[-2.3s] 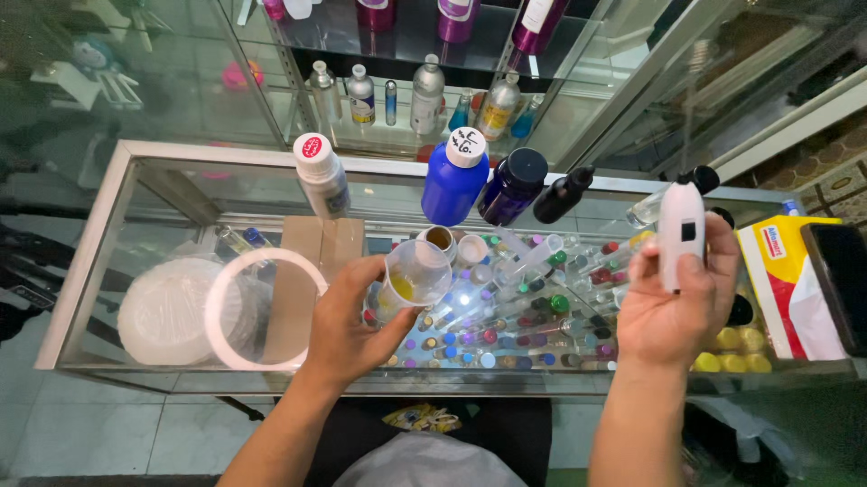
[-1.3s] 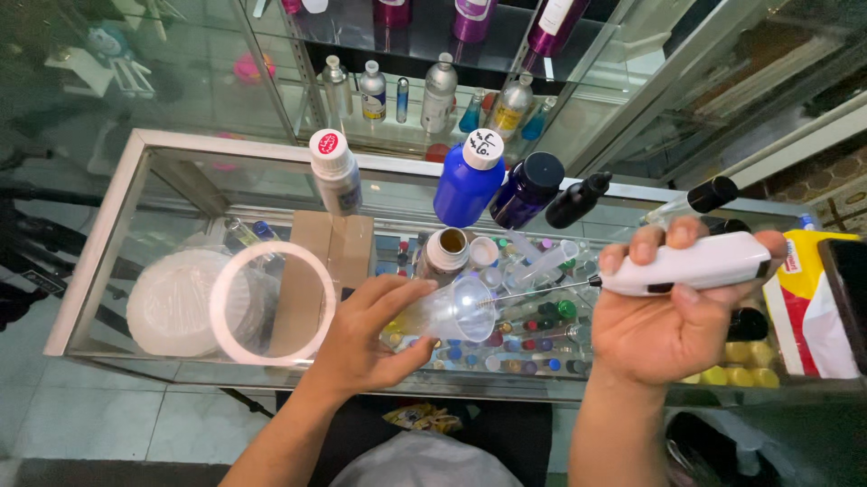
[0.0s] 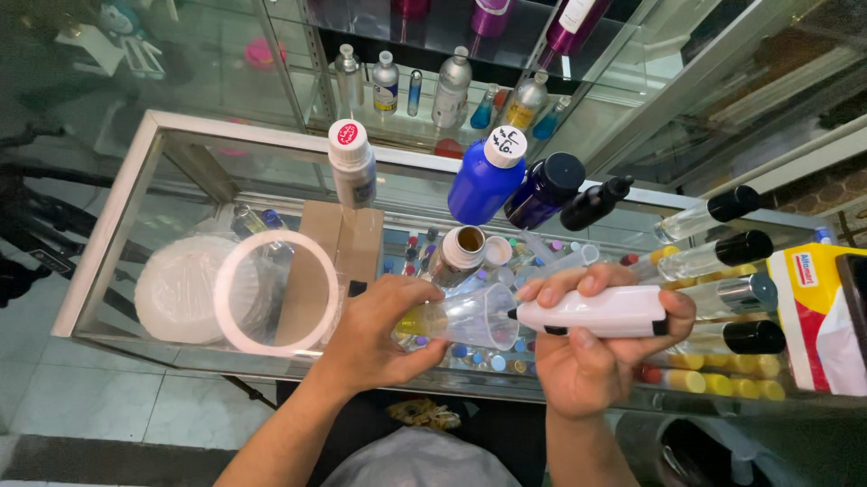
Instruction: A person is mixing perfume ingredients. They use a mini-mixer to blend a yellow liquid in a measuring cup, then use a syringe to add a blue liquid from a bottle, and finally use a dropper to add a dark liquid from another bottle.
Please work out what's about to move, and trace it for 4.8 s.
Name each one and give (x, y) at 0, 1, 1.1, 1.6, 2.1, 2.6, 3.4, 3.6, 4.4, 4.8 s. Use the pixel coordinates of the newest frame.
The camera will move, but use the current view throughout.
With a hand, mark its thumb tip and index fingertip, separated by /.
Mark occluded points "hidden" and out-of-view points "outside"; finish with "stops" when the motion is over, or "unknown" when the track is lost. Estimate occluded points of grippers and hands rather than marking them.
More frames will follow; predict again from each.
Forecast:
white handheld mini-mixer: (591, 313) (587, 311) (599, 310) (584, 315) (580, 321) (599, 319) (615, 321) (600, 321) (617, 321) (571, 322)
left hand: (444, 336)/(438, 299) (437, 340)/(445, 297) (439, 341)/(446, 299) (444, 347)/(422, 293) (445, 351)/(419, 289) (444, 354)/(407, 299) stops
right hand: (574, 325)/(657, 300) (574, 325)/(652, 297) (588, 323)/(668, 292) (572, 329)/(649, 302) (568, 333)/(645, 307) (587, 332)/(666, 306) (602, 331)/(685, 309) (587, 334)/(669, 308) (606, 333)/(689, 308) (558, 334)/(636, 308)

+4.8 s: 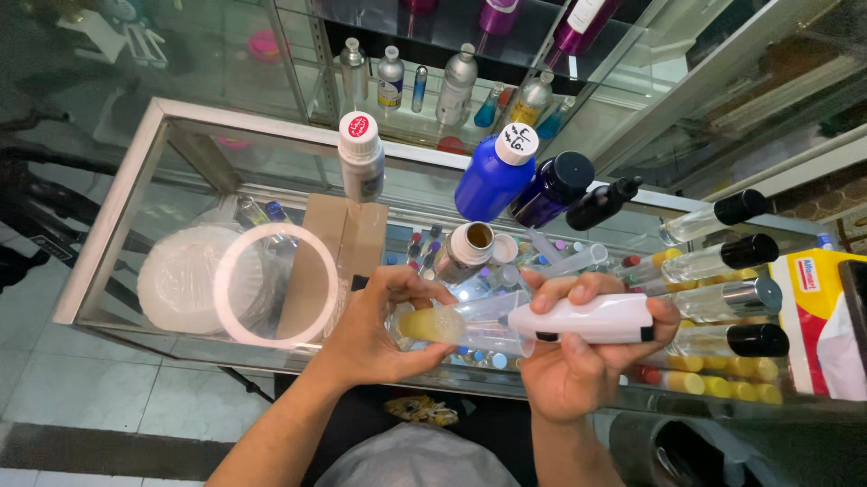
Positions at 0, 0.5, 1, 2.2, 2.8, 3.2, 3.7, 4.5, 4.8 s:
white handheld mini-mixer: (581, 319) (617, 324) (582, 319) (576, 320) (633, 330) (599, 328) (615, 331) (586, 324) (599, 327)
right hand: (568, 332)/(648, 307) (608, 336)/(688, 312) (568, 332)/(647, 305) (564, 334)/(642, 308) (623, 339)/(714, 322) (589, 338)/(668, 316) (606, 341)/(691, 322) (576, 339)/(650, 315) (590, 340)/(670, 316)

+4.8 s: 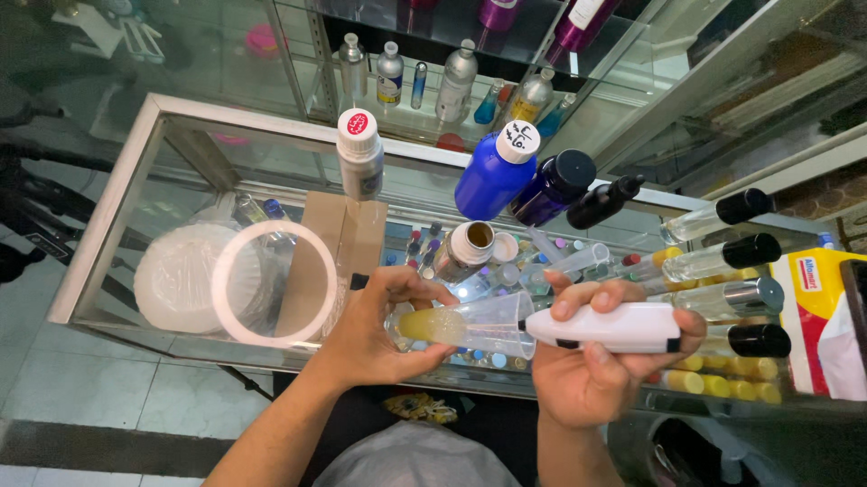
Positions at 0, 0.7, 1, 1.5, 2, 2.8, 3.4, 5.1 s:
white handheld mini-mixer: (601, 327) (590, 323) (583, 322) (633, 324) (650, 319) (670, 306) (673, 299) hidden
left hand: (452, 351)/(418, 290) (452, 350)/(416, 294) (452, 351)/(419, 292) (451, 350)/(420, 286) (453, 350)/(423, 288) (456, 342)/(420, 282) (453, 338)/(422, 280) (452, 343)/(455, 295)
right hand: (592, 341)/(673, 317) (577, 337)/(655, 313) (571, 338)/(650, 313) (585, 336)/(713, 312) (639, 335)/(730, 308) (614, 315)/(740, 297) (659, 313)/(743, 288) unknown

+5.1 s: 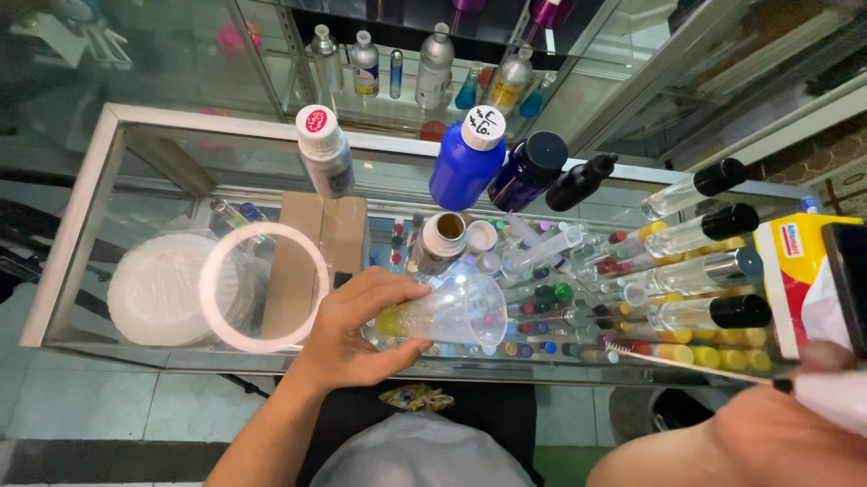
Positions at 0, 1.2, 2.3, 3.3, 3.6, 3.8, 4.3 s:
small clear graduated cylinder: (542, 250) (542, 250) (542, 250) (521, 263) stops

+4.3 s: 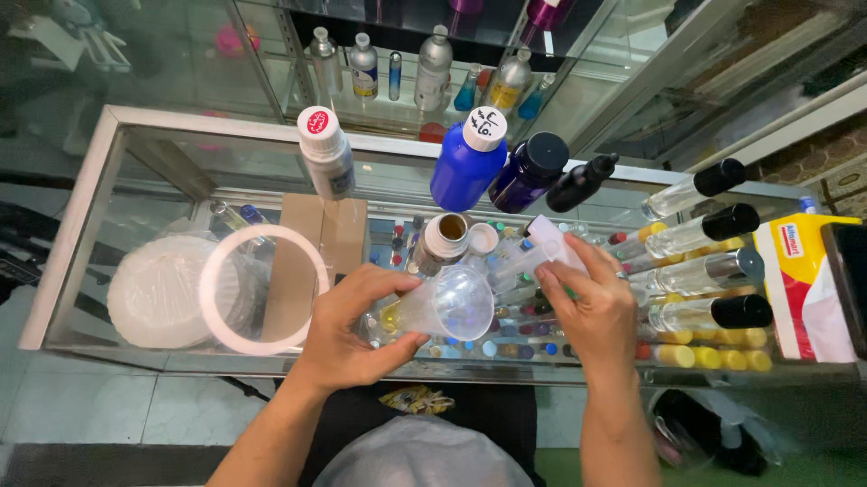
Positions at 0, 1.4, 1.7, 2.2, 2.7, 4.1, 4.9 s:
clear plastic measuring cup: (435, 306) (437, 302) (436, 302) (433, 299) (434, 302) (435, 301) (409, 276)
left hand: (427, 333)/(417, 283) (425, 328)/(414, 282) (422, 329)/(411, 280) (420, 329)/(407, 282) (421, 330)/(407, 283) (422, 329)/(408, 281) (406, 314)/(387, 265)
right hand: (541, 265)/(548, 268) (688, 306)/(727, 316) (693, 309)/(753, 334) (705, 266)/(744, 244) (715, 273)/(755, 250) (701, 318)/(817, 328) (549, 293)/(553, 288)

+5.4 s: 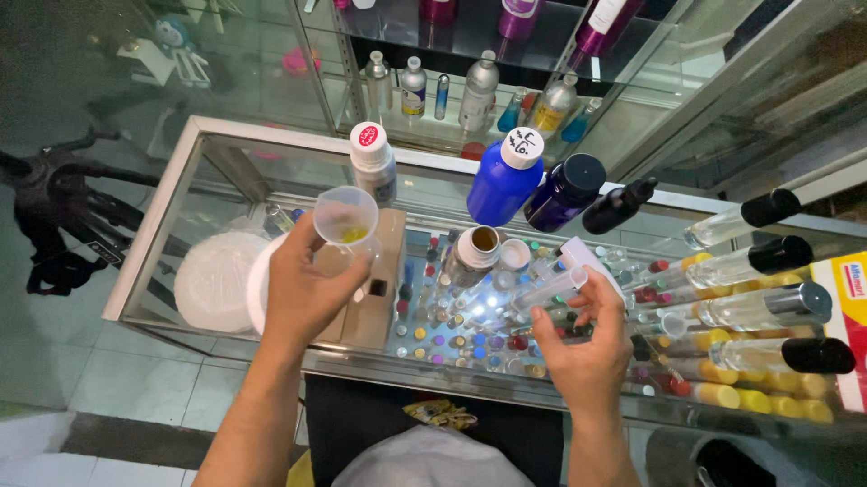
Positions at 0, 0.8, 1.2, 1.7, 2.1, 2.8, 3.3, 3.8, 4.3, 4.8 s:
small clear graduated cylinder: (549, 289) (549, 289) (550, 291) (497, 326) stops
small aluminium bottle with white neck: (471, 257) (471, 257) (472, 257) (473, 252) (477, 254) (489, 258) stops
small translucent bottle plug: (505, 280) (505, 280) (505, 280) (505, 280) (507, 279) (541, 256) (506, 240) (502, 245) stops
left hand: (369, 256)/(350, 218) (444, 342)/(409, 304) (479, 293)/(468, 223) (480, 285)/(485, 219) (481, 287)/(490, 222) (501, 284)/(503, 221) (492, 283)/(498, 226) (493, 282)/(501, 233) (500, 280)/(503, 233) (503, 279)/(507, 232)
right hand: (541, 312)/(589, 275) (544, 311)/(581, 294) (523, 301)/(546, 301) (474, 338)/(494, 318) (511, 303)/(510, 280) (537, 264)/(544, 237) (502, 255)/(502, 220) (502, 223)/(496, 223) stops

